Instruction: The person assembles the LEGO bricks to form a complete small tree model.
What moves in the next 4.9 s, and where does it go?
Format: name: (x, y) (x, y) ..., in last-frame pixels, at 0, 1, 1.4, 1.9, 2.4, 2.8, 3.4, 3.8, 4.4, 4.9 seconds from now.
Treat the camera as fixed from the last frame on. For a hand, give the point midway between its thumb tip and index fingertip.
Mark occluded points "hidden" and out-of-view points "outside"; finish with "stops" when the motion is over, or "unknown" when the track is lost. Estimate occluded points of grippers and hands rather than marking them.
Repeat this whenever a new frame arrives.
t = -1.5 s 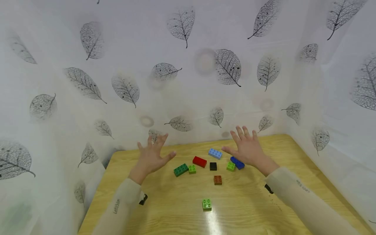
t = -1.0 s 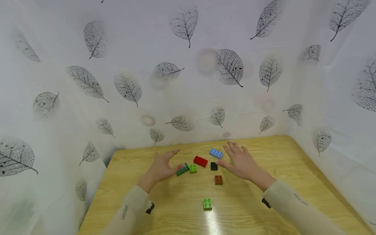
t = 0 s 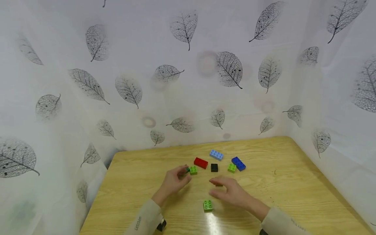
lime green square brick: (193, 170) (193, 170) (193, 170) (194, 172) (194, 173) (197, 178) (202, 187) (205, 194) (205, 198) (206, 199)
left hand: (189, 172) (190, 172) (191, 171) (194, 173) (194, 175) (196, 180) (202, 190) (204, 198) (205, 202) (206, 202)
right hand: (209, 186) (209, 205) (209, 206) (210, 206) (209, 204) stops

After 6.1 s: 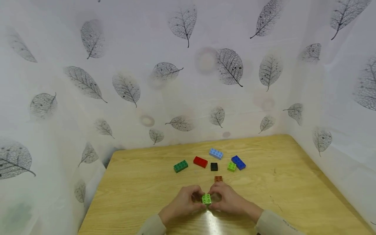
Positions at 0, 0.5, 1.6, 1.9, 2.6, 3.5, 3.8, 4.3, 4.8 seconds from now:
lime green square brick: (232, 167) (232, 167) (232, 167) (232, 167) (232, 167) (229, 167) (228, 168) (219, 175) (212, 186)
right hand: (207, 203) (207, 203) (230, 176) (234, 171) (233, 168) (230, 168) (228, 169) (220, 177) (213, 187)

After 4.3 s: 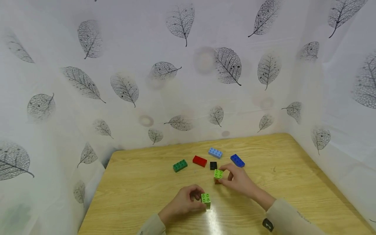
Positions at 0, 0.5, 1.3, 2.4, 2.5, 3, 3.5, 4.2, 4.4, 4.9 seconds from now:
lime green square brick: (218, 174) (211, 185) (206, 194) stops
left hand: (205, 200) (205, 200) (205, 200) (205, 201) (205, 201) (205, 201) (205, 201) (205, 201) (205, 201) (190, 179)
right hand: (219, 176) (212, 186) (207, 196) (207, 199) stops

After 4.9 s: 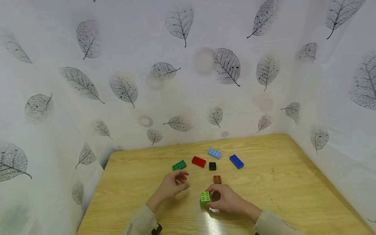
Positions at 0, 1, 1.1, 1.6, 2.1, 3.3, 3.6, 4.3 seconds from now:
dark green long brick: (179, 166) (179, 166) (179, 166) (179, 166) (180, 167) (190, 178) (192, 184) (195, 191)
left hand: (189, 180) (177, 166) (178, 166) (178, 168) (178, 169) (188, 181) (189, 186) (193, 193)

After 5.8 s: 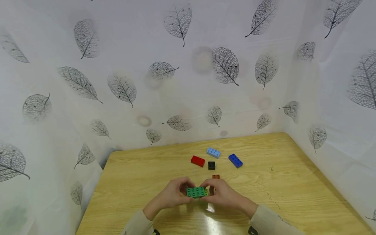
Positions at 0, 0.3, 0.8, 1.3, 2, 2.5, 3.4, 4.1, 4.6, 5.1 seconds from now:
right hand: (199, 195) (200, 196) (200, 196) (200, 196) (201, 196) (209, 181) (234, 158) (235, 161) stops

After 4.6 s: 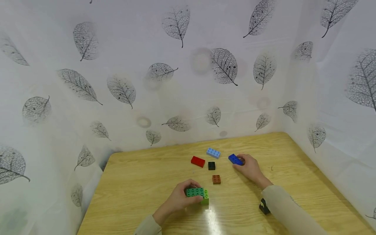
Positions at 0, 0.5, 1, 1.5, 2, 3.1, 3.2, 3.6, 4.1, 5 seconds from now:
dark blue long brick: (236, 160) (233, 160) (226, 165) (220, 174) (215, 182) (212, 190) stops
right hand: (236, 161) (234, 161) (226, 167) (220, 175) (214, 184) (213, 192) (213, 192) (206, 193) stops

